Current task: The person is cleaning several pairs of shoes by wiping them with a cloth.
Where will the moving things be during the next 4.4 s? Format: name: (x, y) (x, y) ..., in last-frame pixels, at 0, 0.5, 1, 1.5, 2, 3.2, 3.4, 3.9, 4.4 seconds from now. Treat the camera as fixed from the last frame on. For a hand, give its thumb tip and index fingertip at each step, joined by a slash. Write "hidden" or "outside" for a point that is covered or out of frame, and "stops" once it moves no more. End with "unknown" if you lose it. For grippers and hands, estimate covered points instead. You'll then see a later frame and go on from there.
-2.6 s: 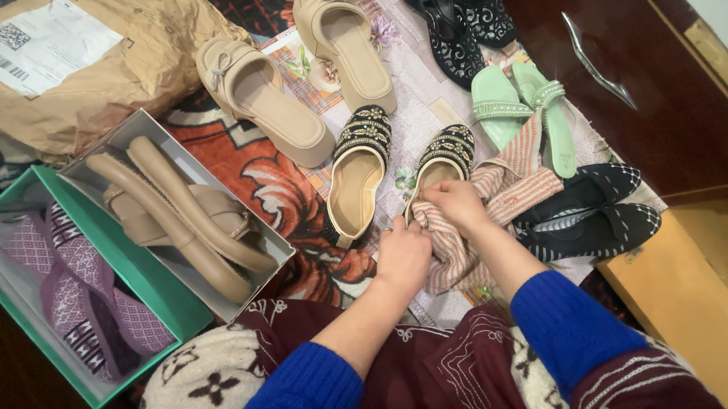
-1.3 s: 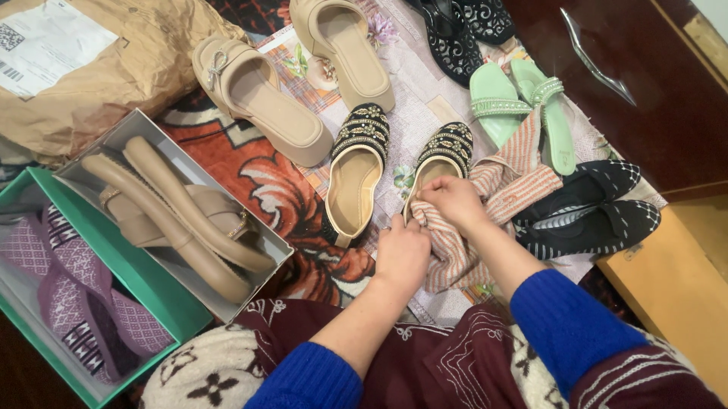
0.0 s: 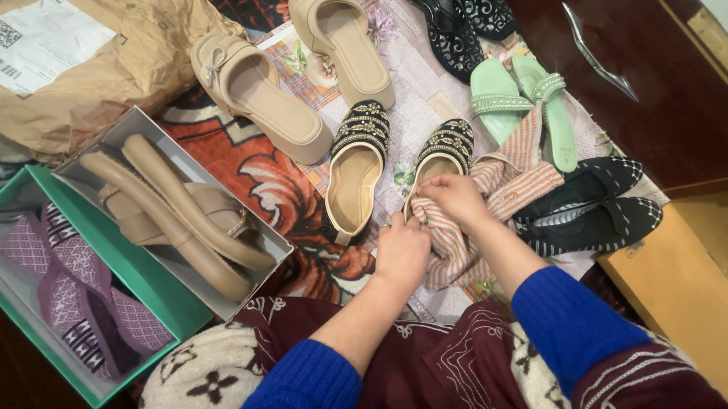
pink and white striped cloth: (483, 204) (487, 202) (485, 200) (485, 201) (487, 202) (488, 202) (488, 202) (495, 198) (492, 188)
right hand: (420, 187)/(422, 184) (416, 187)/(421, 187) (414, 190)/(420, 193) (417, 192)/(419, 190) (418, 198)/(418, 192) (416, 190)/(422, 189) (419, 185)/(424, 185) (433, 217)/(432, 205) (429, 214)/(424, 190)

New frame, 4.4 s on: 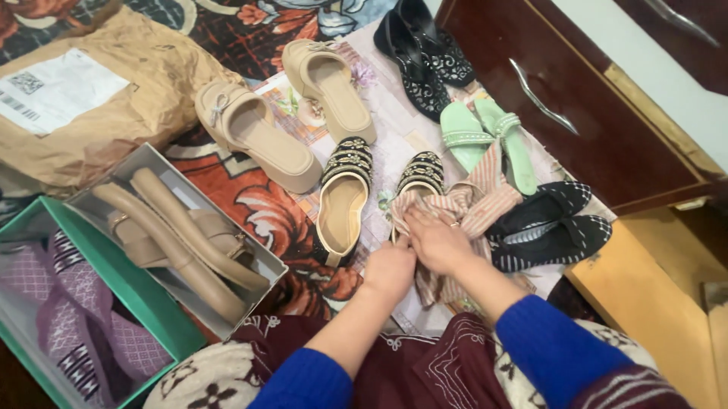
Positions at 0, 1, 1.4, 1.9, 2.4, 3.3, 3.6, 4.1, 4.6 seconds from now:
pink and white striped cloth: (464, 211) (472, 205) (471, 201) (470, 199) (477, 216) (471, 218) (463, 223) (474, 221) (464, 252)
black flat shoe with gold embroidery: (416, 195) (415, 198) (416, 198) (418, 195) (433, 210) (419, 199) stops
left hand: (406, 258)/(408, 256) (407, 261)/(407, 264) (411, 260)/(411, 263) (414, 262)/(415, 261) (407, 254)/(408, 256) (403, 256)/(375, 215) stops
right hand: (410, 236)/(405, 215) (411, 218)/(410, 194) (408, 201)/(417, 192) (405, 199)/(415, 195) (445, 242)/(425, 228) (421, 214)/(412, 201) (402, 234)/(383, 230) (427, 213)/(407, 208) (430, 233)/(429, 233)

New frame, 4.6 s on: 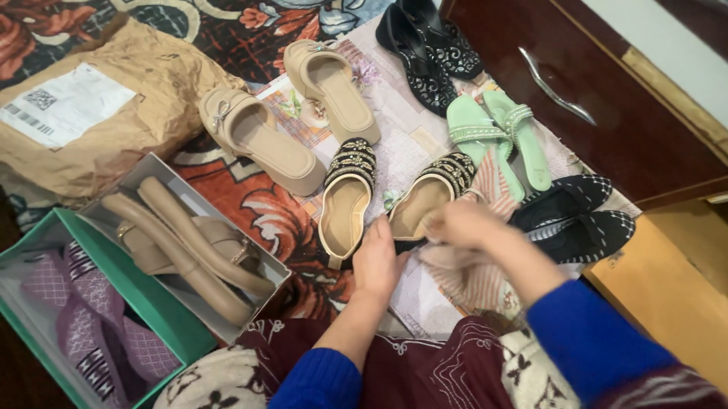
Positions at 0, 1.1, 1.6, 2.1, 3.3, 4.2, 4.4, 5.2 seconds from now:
pink and white striped cloth: (469, 252) (470, 255) (470, 255) (470, 255) (470, 255) (456, 251) (448, 241) (515, 244)
black flat shoe with gold embroidery: (428, 198) (425, 200) (425, 200) (424, 201) (424, 200) (426, 199) (426, 196) (413, 190)
left hand: (407, 258)/(382, 217) (407, 259)/(380, 216) (407, 259)/(380, 216) (407, 259)/(380, 216) (407, 258)/(380, 216) (410, 258)/(382, 216) (406, 257)/(382, 218) (430, 241)/(411, 236)
right hand: (433, 234)/(433, 233) (431, 217)/(436, 220) (431, 224)/(428, 221) (428, 224)/(427, 221) (453, 217)/(430, 223) (446, 208)/(444, 194) (416, 222)/(412, 206) (499, 205)/(510, 202)

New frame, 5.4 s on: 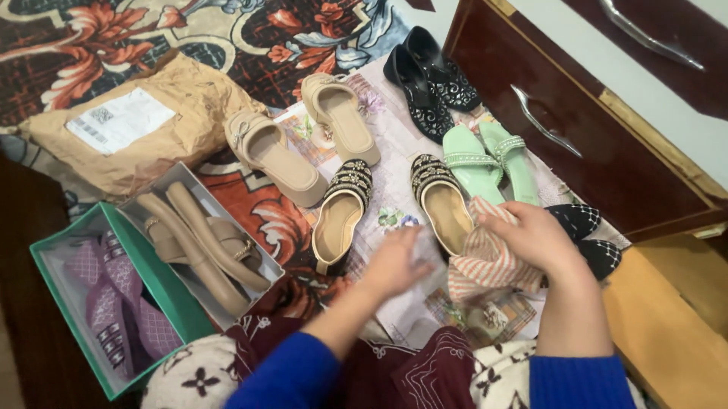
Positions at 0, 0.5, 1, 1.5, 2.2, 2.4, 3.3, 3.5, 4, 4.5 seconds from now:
pink and white striped cloth: (487, 259) (513, 224) (404, 244) (419, 232) (420, 243) (420, 243) (422, 252) (418, 254) (410, 267) (414, 259)
black flat shoe with gold embroidery: (340, 215) (346, 207) (369, 222) (372, 218) (384, 221) stops
left hand: (432, 268)/(420, 228) (362, 242)/(317, 209) (384, 272)/(341, 233) (383, 276)/(351, 253) (375, 286)/(355, 247) (373, 286)/(355, 244) (374, 282)/(353, 243) stops
right hand: (480, 221)/(490, 215) (548, 175)/(548, 174) (389, 224)/(390, 212) (373, 235)/(369, 231) (373, 264)/(361, 268) (375, 270)/(367, 273) (391, 253)/(385, 257) (387, 249)/(382, 251) (373, 243)/(362, 236) (380, 230)/(374, 216)

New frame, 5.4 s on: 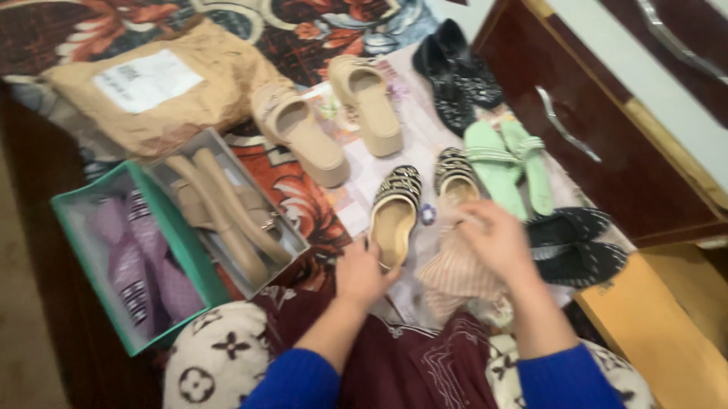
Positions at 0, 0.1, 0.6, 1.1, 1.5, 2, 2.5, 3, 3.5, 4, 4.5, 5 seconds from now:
pink and white striped cloth: (457, 264) (460, 249) (425, 242) (426, 231) (433, 198) (436, 223) (421, 205) (444, 219) (461, 218) (460, 218) (450, 235) (452, 234)
black flat shoe with gold embroidery: (394, 220) (395, 229) (399, 232) (401, 211) (401, 216) (405, 214) (402, 219) (412, 212) (423, 205) (420, 217) (403, 231) (399, 228)
left hand: (400, 272)/(377, 244) (403, 270)/(377, 245) (393, 227)/(386, 216) (403, 195)/(398, 185) (419, 225)/(393, 176) (424, 227)/(395, 178) (417, 226)/(393, 183) (426, 231)/(412, 178) (444, 239)/(398, 164) (429, 234)/(423, 197) (389, 214)/(409, 219) (381, 197)/(414, 192)
right hand: (460, 230)/(454, 212) (469, 214)/(467, 197) (431, 208)/(432, 195) (435, 202)/(432, 183) (421, 212)/(406, 204) (426, 198)/(424, 189) (402, 217)/(400, 210) (436, 198)/(439, 177) (475, 176)/(473, 163) (463, 181)/(457, 172) (456, 182)/(449, 173) (446, 195)/(447, 188)

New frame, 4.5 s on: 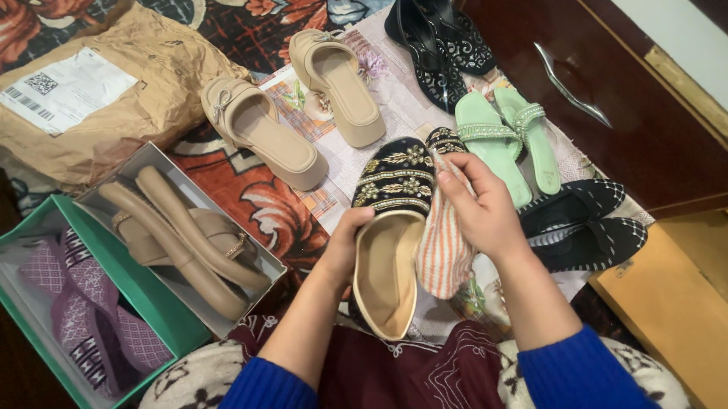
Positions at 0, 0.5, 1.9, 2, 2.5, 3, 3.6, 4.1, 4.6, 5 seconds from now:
pink and white striped cloth: (445, 239) (447, 239) (444, 241) (444, 241) (444, 241) (443, 241) (446, 240) (447, 239) (427, 235) (407, 238)
black flat shoe with gold embroidery: (390, 233) (383, 236) (384, 233) (384, 233) (386, 233) (387, 231) (388, 230) (389, 230) (376, 234) (365, 236)
left hand: (371, 217)/(395, 217) (357, 202)/(397, 189) (361, 198)/(398, 185) (361, 198)/(399, 186) (360, 199)/(396, 186) (359, 197)/(397, 190) (364, 196)/(401, 191) (368, 196)/(401, 189) (370, 170)/(402, 185) (396, 185)/(412, 195)
right hand: (446, 174)/(437, 162) (436, 192)/(435, 183) (428, 206)/(430, 179) (428, 206)/(430, 179) (428, 204)/(430, 178) (429, 204)/(432, 176) (428, 199)/(433, 176) (429, 191)/(430, 174) (411, 207)/(415, 189) (383, 235)/(381, 225)

